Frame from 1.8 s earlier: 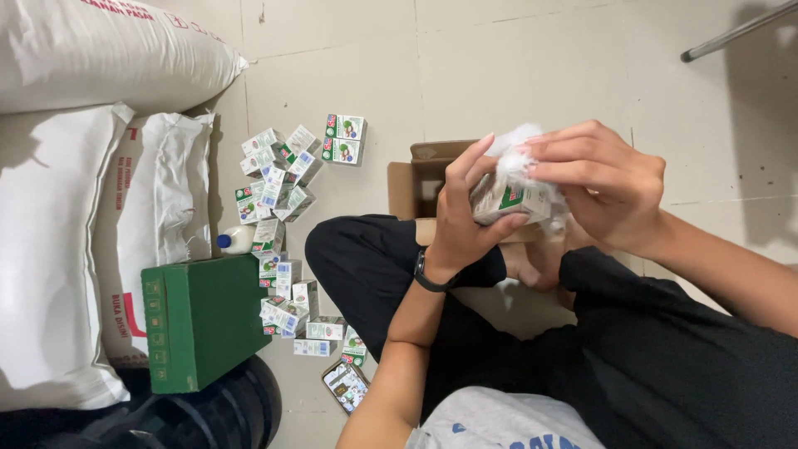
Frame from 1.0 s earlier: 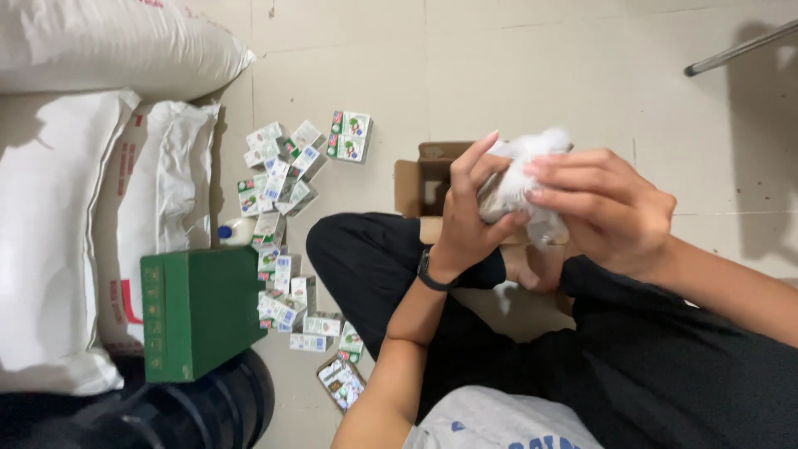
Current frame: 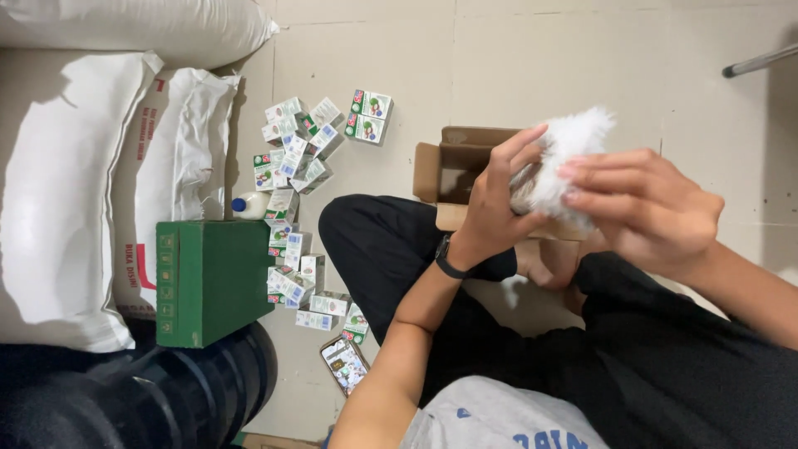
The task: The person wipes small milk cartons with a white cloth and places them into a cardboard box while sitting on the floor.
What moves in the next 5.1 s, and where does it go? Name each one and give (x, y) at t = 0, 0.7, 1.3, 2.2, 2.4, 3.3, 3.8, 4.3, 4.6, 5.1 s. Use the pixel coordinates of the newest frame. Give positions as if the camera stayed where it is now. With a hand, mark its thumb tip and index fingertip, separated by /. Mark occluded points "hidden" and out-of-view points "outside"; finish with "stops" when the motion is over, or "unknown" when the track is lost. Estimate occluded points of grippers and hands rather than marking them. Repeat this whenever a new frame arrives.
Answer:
small green and white milk carton: (527, 190) (534, 194) (534, 196) (563, 195) (558, 196) (527, 194) (557, 195) (551, 199) (558, 202) (549, 213)
white cloth: (570, 158) (571, 160) (575, 171) (576, 154) (580, 153) (560, 202) (545, 157) (536, 161) (538, 160) (525, 164)
left hand: (555, 205)/(533, 138) (565, 210)/(540, 139) (570, 211)/(546, 142) (582, 212)/(553, 143) (574, 212)/(552, 135) (534, 222)/(504, 184) (550, 225)/(529, 181) (548, 232)/(527, 186) (552, 230)/(531, 183) (539, 231)/(521, 205)
right hand: (575, 201)/(570, 195) (584, 193)/(577, 189) (585, 184)/(577, 185) (595, 163)/(590, 167) (598, 164)/(582, 174) (557, 184)/(558, 173) (583, 168)/(575, 159) (576, 172)/(576, 167) (585, 164)/(585, 165) (561, 168)/(546, 170)

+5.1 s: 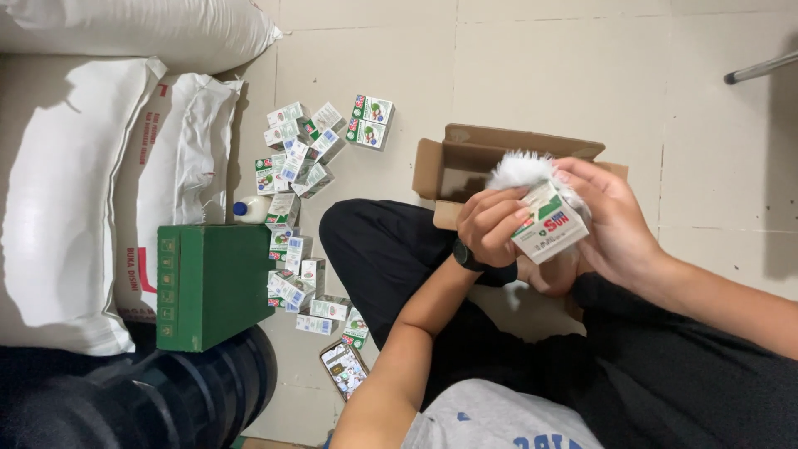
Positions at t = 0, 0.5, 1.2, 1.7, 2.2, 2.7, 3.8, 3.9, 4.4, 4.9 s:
small green and white milk carton: (547, 222) (585, 203) (523, 195) (490, 174) (470, 168) (451, 163) (475, 168) (475, 168) (461, 162) (492, 148)
white cloth: (524, 172) (559, 145) (548, 159) (533, 179) (542, 160) (631, 247) (561, 220) (564, 217) (557, 221) (574, 211)
left hand: (537, 240)/(519, 214) (574, 213)/(556, 206) (550, 208)/(505, 195) (445, 172)/(494, 166) (482, 172)/(514, 154) (417, 145)/(456, 120) (489, 183)/(467, 150) (490, 178)/(466, 151) (473, 150)/(445, 165) (494, 142)/(487, 147)
right hand: (560, 176)/(544, 178) (589, 152)/(571, 164) (583, 195)/(565, 163) (518, 249)/(485, 226) (523, 229)/(496, 201) (715, 184)/(654, 214) (542, 178)/(559, 188) (544, 177)/(566, 187) (542, 183)/(545, 181) (552, 180)/(560, 184)

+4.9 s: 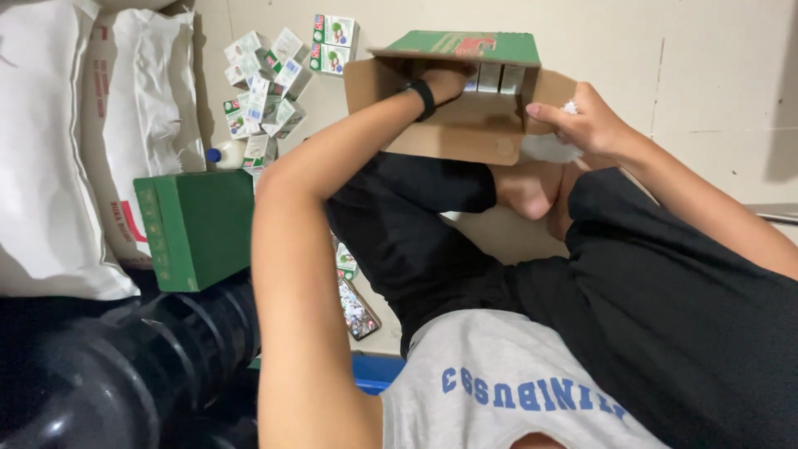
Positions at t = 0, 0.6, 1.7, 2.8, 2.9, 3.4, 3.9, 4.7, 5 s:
small green and white milk carton: (470, 79) (473, 87) (472, 126) (472, 126) (472, 126) (472, 126) hidden hidden hidden
small green and white milk carton: (334, 30) (334, 30) (334, 30) (457, 138) (489, 146) (511, 119) (471, 119) (473, 165) (475, 130)
white cloth: (551, 146) (557, 151) (597, 145) (603, 161) (581, 171) (512, 165) (500, 140) (502, 116) (495, 149)
open cardboard box: (459, 97) (463, 104) (485, 112) (389, 165) stops
left hand: (473, 71)/(468, 77) (481, 74)/(471, 77) (330, 35)/(321, 22) (460, 206)/(443, 78) (466, 221)/(492, 93) (439, 147)/(539, 121) (437, 165)/(476, 62) (441, 159)/(470, 83) (442, 147)/(464, 70)
right hand: (525, 113)/(537, 117) (532, 114)/(548, 117) (566, 102)/(596, 102) (589, 187)/(610, 113) (579, 193)/(597, 135) (504, 192)/(521, 168) (513, 137)/(505, 140) (500, 150)/(493, 144) (471, 199)/(466, 184)

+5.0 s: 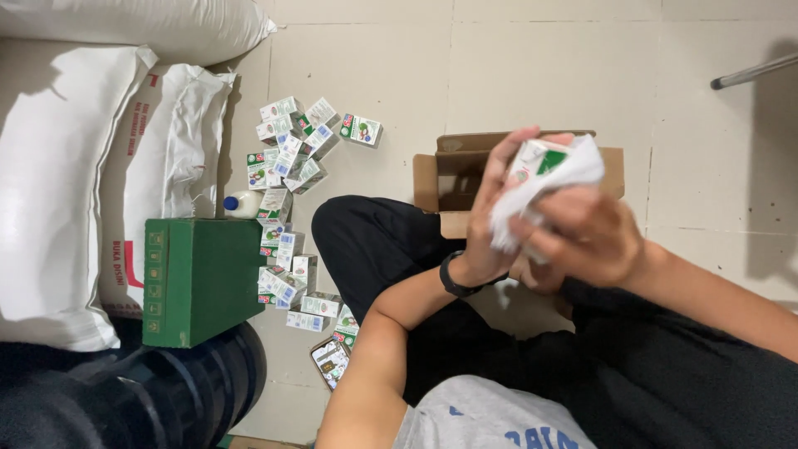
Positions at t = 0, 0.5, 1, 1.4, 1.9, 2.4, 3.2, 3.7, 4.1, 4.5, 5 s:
small green and white milk carton: (536, 168) (527, 205) (513, 164) (515, 163) (519, 164) (520, 209) hidden hidden hidden hidden hidden
white cloth: (555, 185) (553, 172) (530, 194) (534, 193) (535, 193) (541, 178) (534, 178) (534, 176) (545, 180) (535, 184) (530, 183)
left hand: (509, 179)/(527, 120) (503, 177)/(523, 155) (489, 163)/(510, 144) (494, 166)/(515, 147) (498, 168)/(520, 151) (512, 176)/(527, 152) (510, 181)/(526, 161) (505, 176)/(520, 150) (511, 189)/(520, 144) (518, 200)/(537, 162) (514, 192)/(522, 162)
right hand: (529, 228)/(524, 215) (555, 198)/(547, 187) (529, 247)/(535, 235) (534, 247)/(546, 242) (533, 246)/(541, 242) (546, 212)/(547, 209) (547, 218)/(541, 203) (555, 191)/(550, 190) (549, 205)/(558, 200) (536, 208)/(541, 207) (542, 202)/(549, 205)

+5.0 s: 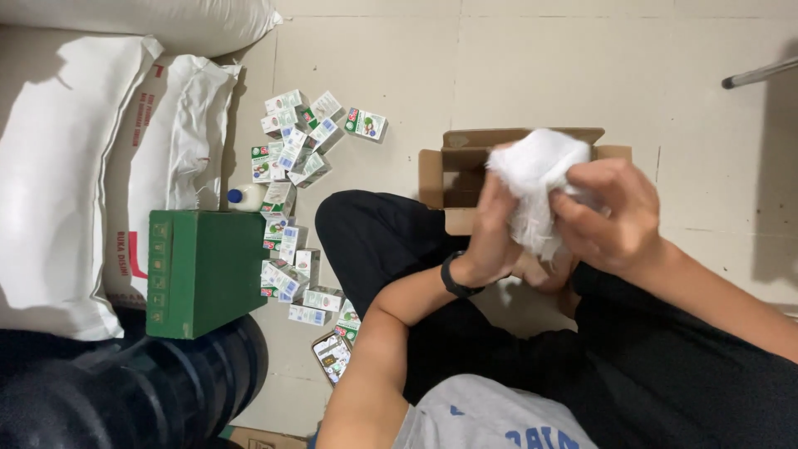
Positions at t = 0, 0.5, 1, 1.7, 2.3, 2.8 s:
small green and white milk carton: hidden (512, 161) (540, 162) hidden hidden hidden
white cloth: (536, 178) (531, 194) (519, 203) (532, 191) (537, 178) (540, 178)
left hand: (520, 187)/(528, 157) (511, 168)/(521, 144) (526, 166)/(543, 154) (521, 177)/(529, 156) (521, 176)/(527, 150) (522, 181)/(510, 138)
right hand: (548, 198)/(555, 201) (535, 241)/(541, 235) (524, 245)/(531, 246) (539, 227)/(545, 230) (562, 203)/(563, 223) (568, 201)/(573, 213)

